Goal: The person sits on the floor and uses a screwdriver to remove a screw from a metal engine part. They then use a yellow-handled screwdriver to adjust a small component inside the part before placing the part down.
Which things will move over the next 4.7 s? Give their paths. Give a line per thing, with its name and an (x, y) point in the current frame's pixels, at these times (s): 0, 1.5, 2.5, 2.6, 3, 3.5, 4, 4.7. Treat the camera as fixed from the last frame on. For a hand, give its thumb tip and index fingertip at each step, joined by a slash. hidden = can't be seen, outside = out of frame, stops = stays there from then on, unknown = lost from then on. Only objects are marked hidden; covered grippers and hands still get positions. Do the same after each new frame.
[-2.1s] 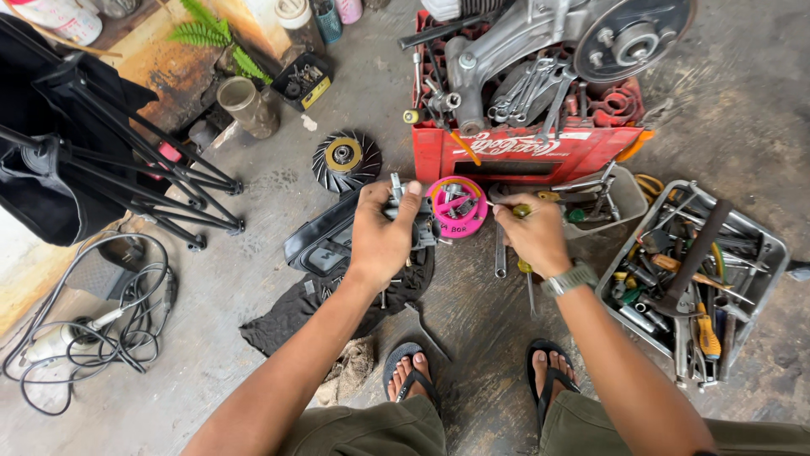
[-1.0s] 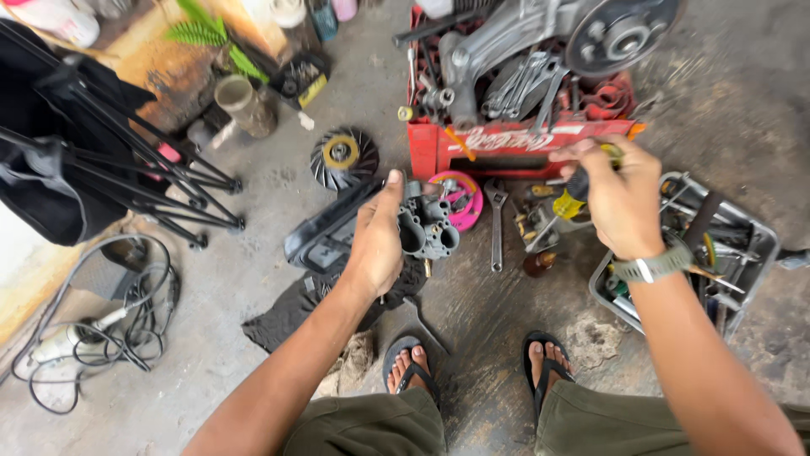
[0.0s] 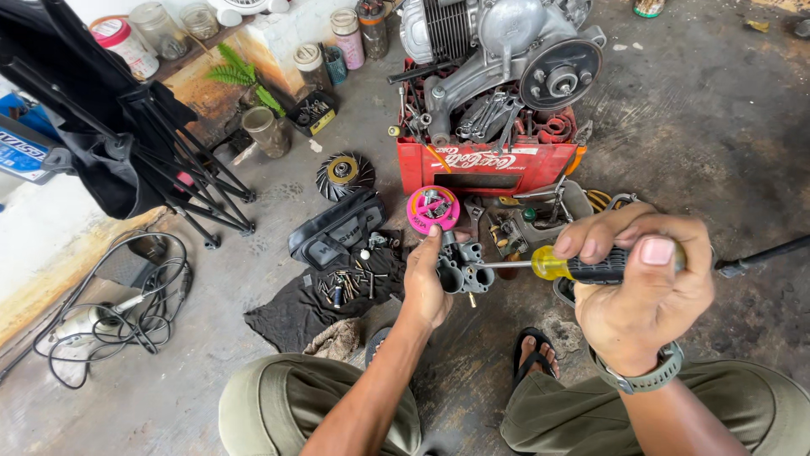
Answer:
grey metal carburetor body: (462, 266) (459, 266) (459, 270) (459, 269) (457, 270) (455, 267) (449, 256) (422, 240)
yellow and black screwdriver: (570, 263) (533, 259) (503, 234) (505, 237) (503, 229) (501, 235) (541, 232) (473, 246)
left hand: (433, 228)/(467, 238) (427, 231)/(455, 240) (427, 235)/(455, 246) (426, 235)/(454, 246) (423, 236)/(451, 246) (421, 234)/(449, 242) (412, 225)/(442, 228) (403, 237)/(427, 222)
right hand: (654, 241)/(630, 244) (593, 236)/(577, 247) (543, 227)/(536, 184) (521, 238)/(534, 203) (533, 228)/(540, 185) (523, 236)/(536, 204) (584, 234)/(597, 205) (451, 247)/(449, 247)

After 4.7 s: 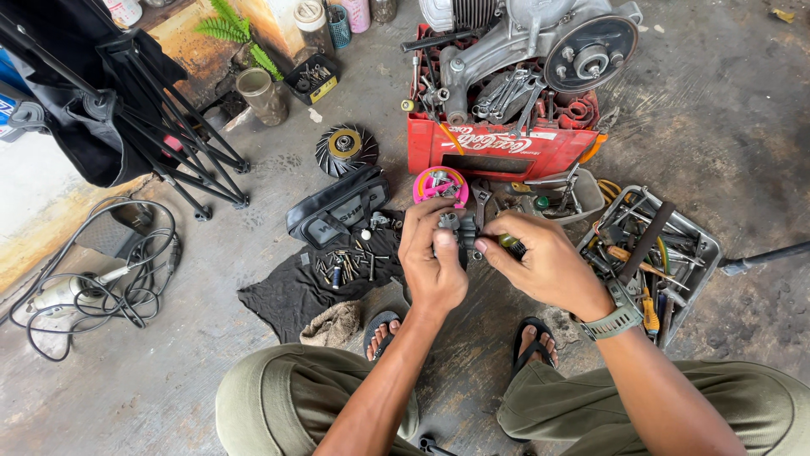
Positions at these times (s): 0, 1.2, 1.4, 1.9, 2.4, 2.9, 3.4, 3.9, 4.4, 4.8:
grey metal carburetor body: (458, 233) (460, 235) (460, 235) (459, 235) (459, 236) (456, 238) (444, 235) (443, 243) (445, 246) (461, 257)
yellow and black screwdriver: (509, 242) (510, 245) (511, 242) (511, 246) (513, 249) (515, 250) (531, 251) (579, 243) (565, 242) (538, 250)
brass carburetor jet tube: hidden hidden hidden (479, 242) (482, 245) (483, 244) (484, 243) (512, 245) (502, 253) (498, 268)
left hand: (439, 230)/(463, 213) (424, 244)/(457, 210) (424, 244)/(458, 209) (423, 245)/(455, 208) (423, 247)/(455, 211) (419, 250)/(453, 211) (396, 243)/(436, 208) (417, 223)/(438, 224) (472, 241)/(465, 233) (494, 259)/(500, 239)
right hand: (484, 241)/(481, 241) (488, 246)/(484, 241) (483, 252)/(485, 238) (489, 247)/(484, 244) (487, 251)/(487, 242) (489, 246)/(487, 245) (501, 250)/(499, 242) (536, 247)/(536, 235) (521, 253)/(515, 241) (508, 256)/(504, 233)

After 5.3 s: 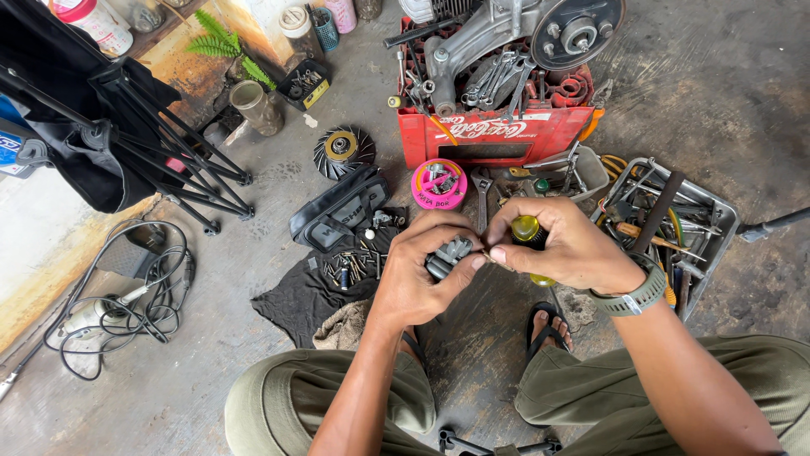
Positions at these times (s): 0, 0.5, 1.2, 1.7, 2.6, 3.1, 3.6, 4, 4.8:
grey metal carburetor body: (448, 256) (438, 254) (436, 260) (439, 263) (434, 240) (443, 251) (453, 260) (448, 256) (446, 257)
yellow and black screwdriver: (530, 238) (532, 234) (511, 255) (511, 261) (523, 230) (510, 243) (523, 248) (536, 230) (527, 253)
brass carburetor jet tube: (486, 256) (448, 230) (439, 233) (433, 235) (465, 226) (469, 231) (478, 237) (486, 243) hidden
left hand: (483, 259)/(480, 246) (427, 227)/(431, 223) (427, 234)/(434, 228) (427, 231)/(441, 222) (454, 226)/(450, 221) (462, 233)/(458, 227) (472, 237)/(472, 243) (464, 235)/(468, 238) (469, 239)/(471, 242)
right hand: (495, 252)/(492, 242) (500, 238)/(477, 216) (469, 277)/(459, 250) (467, 274)/(454, 243) (486, 226)/(473, 214) (472, 237)/(461, 224) (478, 238)/(494, 253) (498, 220)/(493, 232) (482, 234)/(482, 248)

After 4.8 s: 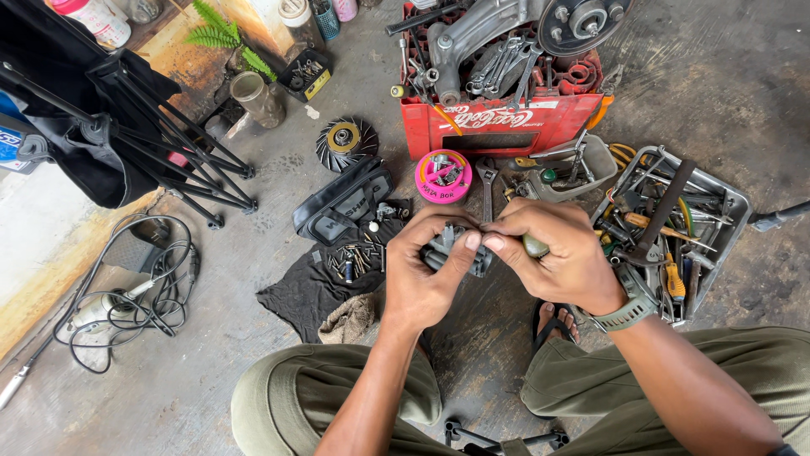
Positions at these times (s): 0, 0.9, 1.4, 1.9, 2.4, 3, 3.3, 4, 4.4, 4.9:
grey metal carburetor body: (452, 251) (447, 250) (447, 247) (443, 248) (444, 249) (450, 251) (468, 268) (479, 271) (464, 276) (460, 277)
yellow and black screwdriver: (535, 246) (537, 246) (552, 240) (556, 229) (544, 252) (548, 245) (543, 265) (567, 254) (583, 244) (576, 243)
brass carburetor jet tube: hidden (488, 241) (497, 238) (487, 238) (482, 236) (483, 237) (486, 249) (498, 239) (509, 244) (506, 247)
left hand: (475, 232)/(477, 235) (478, 236)/(479, 234) (470, 229)/(472, 230) (462, 226)/(463, 234) (461, 225)/(462, 232) (449, 219)/(461, 234) (476, 228)/(482, 246) (476, 237)/(492, 245) (495, 267)/(487, 265) (503, 274)/(489, 265)
right hand: (489, 227)/(489, 242) (496, 242)/(504, 252) (499, 246)/(488, 221) (524, 212)/(508, 230) (497, 238)/(494, 245) (493, 240)/(492, 236) (488, 256)/(486, 254) (512, 236)/(505, 231) (526, 246)/(554, 228) (518, 248)/(518, 221)

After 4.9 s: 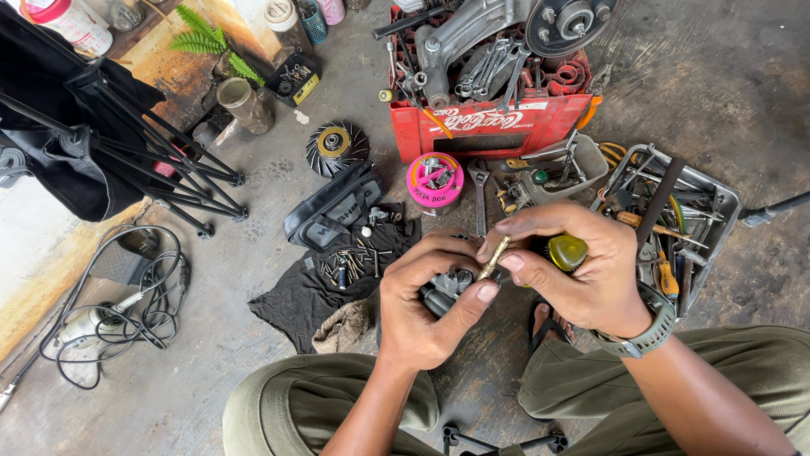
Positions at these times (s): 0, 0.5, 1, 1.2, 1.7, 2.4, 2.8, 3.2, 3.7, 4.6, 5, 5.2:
grey metal carburetor body: (449, 289) (453, 291) (446, 284) (441, 279) (436, 284) (441, 288) (439, 289) (441, 288) (442, 286) (435, 281) (437, 275) (440, 275)
yellow and black screwdriver: (566, 252) (564, 252) (564, 253) (568, 250) (573, 245) (569, 245) (563, 243) (560, 240) (553, 234) (556, 247) (563, 252) (558, 265)
left hand: (492, 285)/(478, 276) (493, 287)/(485, 278) (490, 278)/(480, 268) (473, 267)/(466, 267) (474, 273)/(465, 270) (478, 268)/(466, 263) (474, 267)/(462, 264) (473, 267)/(465, 261) (475, 266)/(463, 261) (472, 259)/(467, 255) (468, 262)/(462, 260) (459, 253)/(458, 255)
right hand: (507, 258)/(507, 231) (507, 258)/(507, 230) (507, 255)/(504, 235) (512, 245)/(501, 236) (520, 235)/(516, 219) (511, 237)/(514, 230) (508, 237)/(508, 229) (506, 235)/(508, 230) (507, 234)/(509, 231) (522, 239)/(504, 240) (502, 258)/(503, 251) (502, 254)/(501, 268)

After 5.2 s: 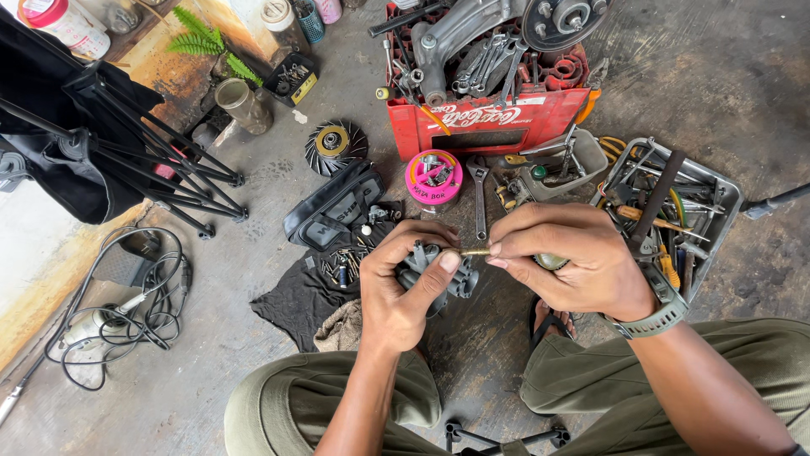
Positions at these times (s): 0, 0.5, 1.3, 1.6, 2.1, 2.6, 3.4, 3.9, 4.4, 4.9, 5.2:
grey metal carburetor body: (434, 272) (438, 276) (441, 274) (440, 272) (436, 274) (435, 271) (431, 272) (451, 277) (465, 285) (454, 272) (432, 259)
yellow and black screwdriver: (551, 260) (548, 247) (540, 254) (542, 256) (542, 256) (542, 266) (543, 266) (542, 274) (549, 278) (563, 248) (572, 240)
brass carburetor jet tube: (475, 252) (482, 248) (476, 259) (474, 259) (471, 260) (470, 260) (472, 264) (471, 254) (481, 260) (491, 242) (501, 235)
left hand: (452, 249)/(452, 252) (455, 250)/(457, 254) (452, 249)/(459, 249) (452, 249)/(457, 245) (453, 254)/(456, 248) (450, 248)/(453, 248) (448, 251)/(452, 251) (457, 246)/(470, 249) (466, 246)/(486, 249) (432, 233)/(457, 239) (397, 218)/(428, 224)
right hand: (495, 250)/(494, 264) (492, 254)/(495, 232) (484, 267)/(496, 260) (487, 268)/(495, 263) (484, 267)/(494, 266) (482, 267)/(488, 278) (484, 267)/(502, 274) (484, 261)/(485, 269) (484, 272)/(484, 274) (514, 245)/(502, 235) (517, 238)/(518, 227)

